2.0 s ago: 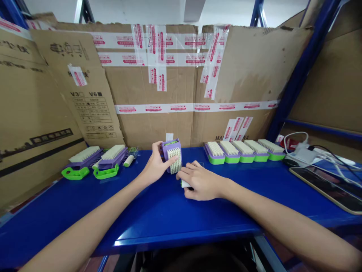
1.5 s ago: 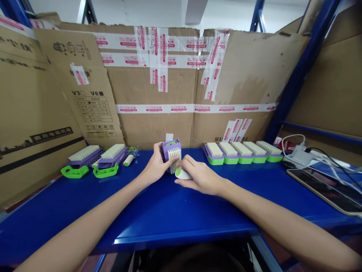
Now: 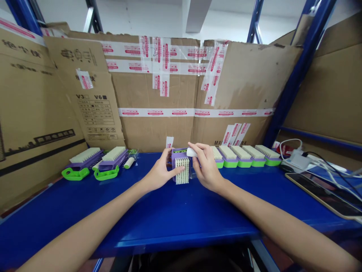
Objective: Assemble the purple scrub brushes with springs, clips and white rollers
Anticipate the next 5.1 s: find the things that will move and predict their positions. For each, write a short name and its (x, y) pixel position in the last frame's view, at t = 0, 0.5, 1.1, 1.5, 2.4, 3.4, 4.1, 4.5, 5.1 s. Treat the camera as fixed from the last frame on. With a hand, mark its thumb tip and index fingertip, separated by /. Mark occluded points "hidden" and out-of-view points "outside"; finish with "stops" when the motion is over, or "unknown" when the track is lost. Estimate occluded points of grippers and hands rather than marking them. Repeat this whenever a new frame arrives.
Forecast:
purple scrub brush: (181, 166) (182, 167) (186, 171) (186, 172) (188, 171) (190, 174) stops
left hand: (185, 166)/(179, 151) (185, 167)/(180, 151) (187, 173)/(185, 151) (185, 168)/(185, 156) (185, 167)/(183, 153) (185, 163)/(182, 155) stops
right hand: (195, 157)/(189, 142) (192, 157)/(188, 141) (194, 156)/(190, 141) (188, 156)/(186, 142) (189, 155)/(185, 145) (192, 155)/(183, 148) (192, 154)/(183, 147) (193, 154)/(184, 147) (191, 155)/(181, 149)

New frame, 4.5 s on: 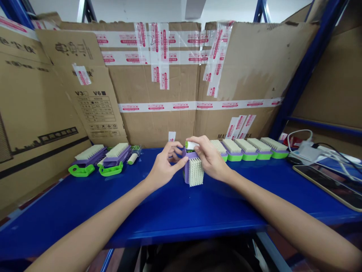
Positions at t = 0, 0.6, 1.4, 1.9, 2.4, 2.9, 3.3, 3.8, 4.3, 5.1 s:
purple scrub brush: (194, 169) (193, 171) (193, 171) (188, 172) (186, 173) (192, 175) stops
white roller with green clip: (192, 145) (191, 148) (191, 148) (188, 150) (186, 149) (192, 151) (191, 151) stops
left hand: (187, 158)/(183, 148) (189, 158)/(184, 151) (188, 158)/(182, 150) (180, 151)/(178, 152) (179, 149)/(177, 150) (188, 158)/(183, 153) (187, 156)/(184, 154) (187, 155)/(184, 153) (186, 159)/(186, 144) (184, 155)/(184, 149)
right hand: (196, 148)/(187, 142) (194, 150)/(184, 143) (193, 150)/(184, 145) (187, 157)/(188, 144) (189, 159)/(184, 144) (188, 154)/(190, 149) (189, 152)/(182, 147) (191, 151)/(182, 148) (194, 153)/(191, 142) (193, 154)/(188, 148)

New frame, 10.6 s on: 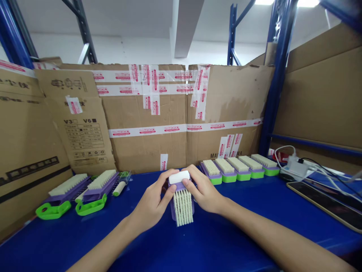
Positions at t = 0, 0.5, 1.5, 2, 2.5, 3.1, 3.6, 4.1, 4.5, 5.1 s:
purple scrub brush: (182, 204) (182, 204) (183, 204) (182, 204) (183, 204) (181, 196) (181, 196) (178, 191) (176, 190) (174, 190)
white roller with green clip: (179, 178) (180, 177) (180, 177) (181, 177) (181, 177) (180, 173) (179, 172) (177, 169) (175, 169) (173, 169)
left hand: (174, 186)/(176, 172) (175, 186)/(178, 173) (174, 186)/(176, 171) (174, 185)/(177, 173) (179, 191)/(179, 174) (180, 186)/(178, 181) (179, 186)/(178, 179) (174, 181)/(175, 173) (181, 192)/(174, 173) (180, 191)/(170, 164)
right hand: (183, 180)/(181, 181) (184, 180)/(180, 178) (184, 181)/(181, 175) (184, 180)/(182, 175) (183, 183)/(180, 175) (182, 183)/(181, 173) (182, 183)/(181, 168) (183, 181)/(181, 165) (183, 182)/(181, 167) (182, 183)/(180, 169)

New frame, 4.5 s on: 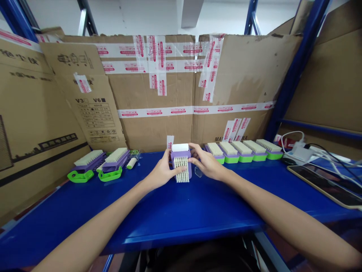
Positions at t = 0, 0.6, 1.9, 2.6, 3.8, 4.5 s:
clear plastic cover: (198, 172) (198, 172) (198, 172) hidden hidden (195, 163)
left hand: (186, 167)/(180, 152) (185, 166)/(176, 143) (182, 164)/(176, 146) stops
right hand: (188, 159)/(186, 146) (187, 160)/(185, 148) (186, 159)/(191, 164) (187, 159)/(189, 159) (190, 168)/(188, 161) (200, 169)/(194, 159)

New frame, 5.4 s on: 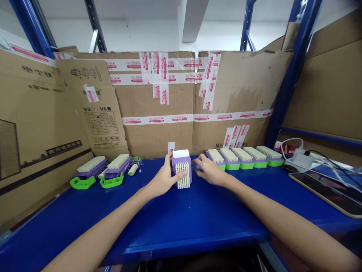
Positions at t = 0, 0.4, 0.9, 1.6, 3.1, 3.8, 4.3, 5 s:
purple scrub brush: (182, 172) (185, 174) (187, 177) stops
white roller with green clip: (181, 153) (184, 155) (187, 157) stops
clear plastic cover: (196, 164) (200, 146) (191, 153) (189, 155) stops
left hand: (187, 171)/(178, 153) (189, 174)/(183, 157) (181, 164)/(185, 155) (179, 162)/(178, 150) (181, 163)/(182, 151) stops
right hand: (198, 171)/(192, 164) (202, 149)/(203, 141) (194, 160)/(194, 146) (195, 159)/(193, 146) (193, 163)/(191, 150) stops

